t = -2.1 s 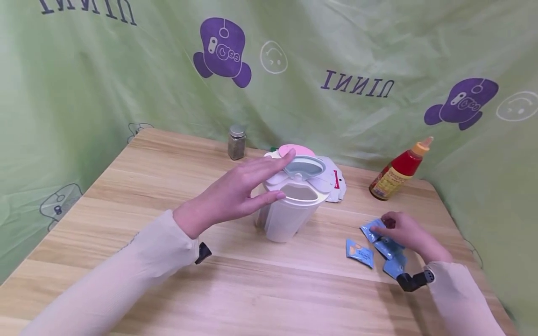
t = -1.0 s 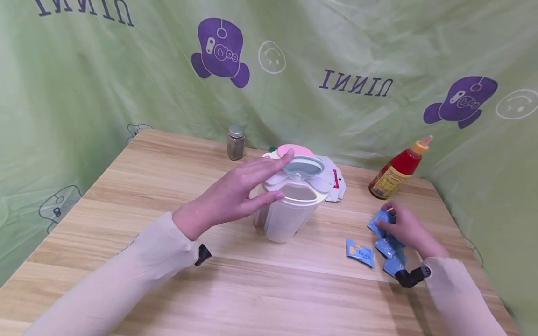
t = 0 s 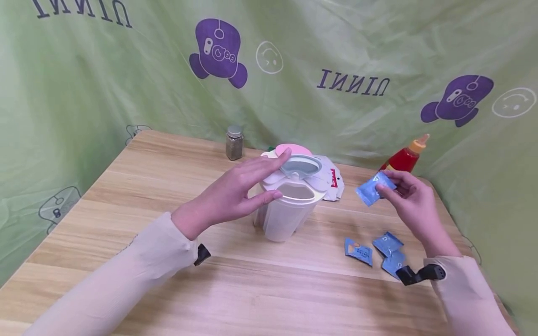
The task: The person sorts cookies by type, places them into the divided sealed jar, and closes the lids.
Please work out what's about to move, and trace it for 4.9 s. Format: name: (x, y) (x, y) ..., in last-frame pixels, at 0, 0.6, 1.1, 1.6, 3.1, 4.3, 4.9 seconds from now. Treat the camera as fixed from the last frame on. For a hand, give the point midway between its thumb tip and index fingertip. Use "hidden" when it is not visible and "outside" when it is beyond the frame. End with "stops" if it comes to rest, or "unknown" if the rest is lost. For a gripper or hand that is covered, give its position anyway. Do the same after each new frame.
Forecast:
small blue cookie packet: (374, 189) (351, 170) (310, 182) (297, 195) hidden hidden hidden
small blue cookie packet: (388, 244) (388, 244) (388, 244) (388, 244) (388, 244) (386, 241) (386, 231)
right hand: (381, 181) (364, 163) (321, 178) (303, 199) (370, 202) (390, 237) (391, 227)

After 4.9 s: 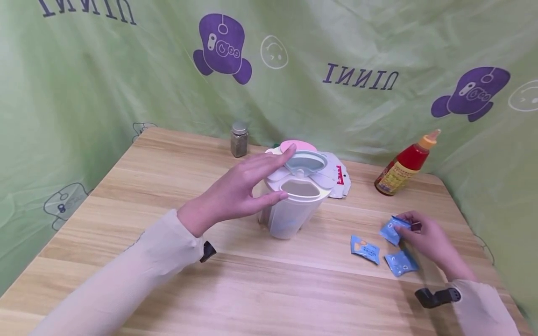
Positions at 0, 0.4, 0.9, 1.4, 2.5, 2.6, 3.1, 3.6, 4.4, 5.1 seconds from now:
small blue cookie packet: (394, 230) (391, 206) (375, 173) (324, 174) (294, 195) (294, 196) hidden hidden hidden hidden
right hand: (399, 225) (399, 200) (391, 169) (338, 173) (307, 200) (307, 200) (307, 202) (311, 199) (361, 231) (359, 247)

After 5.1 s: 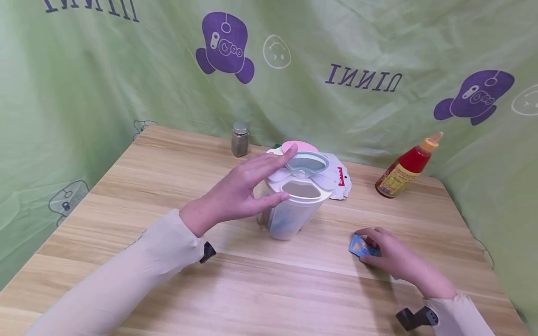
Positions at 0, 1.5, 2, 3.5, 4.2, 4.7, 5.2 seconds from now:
blue cookie packet with orange picture: (363, 247) (387, 188) (345, 176) hidden hidden hidden hidden
right hand: (359, 249) (397, 187) (360, 175) (309, 202) (311, 202) (364, 198) (404, 226)

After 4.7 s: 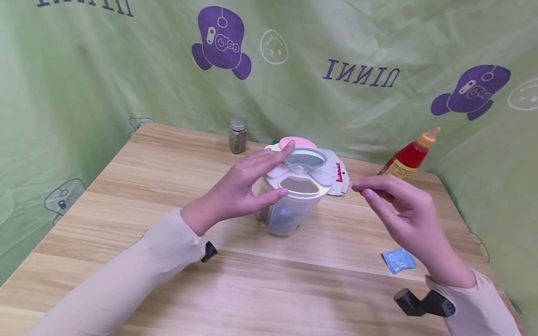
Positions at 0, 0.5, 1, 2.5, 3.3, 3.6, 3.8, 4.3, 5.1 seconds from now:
small blue cookie packet: (398, 260) (398, 260) (398, 259) (407, 227) hidden (331, 164) (318, 170) (298, 180) hidden
right hand: (362, 193) (402, 221) (409, 255) (414, 226) (384, 173) (356, 169) (336, 172) (314, 186) (309, 196)

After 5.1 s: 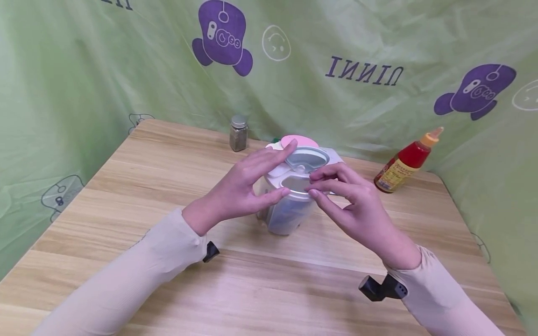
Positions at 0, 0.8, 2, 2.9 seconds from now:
pale blue jar lid flap: (308, 159) (307, 158) (304, 179) (302, 184)
left hand: (291, 168) (291, 163) (291, 180) (288, 185)
right hand: (310, 196) (329, 154) (324, 190) (320, 199)

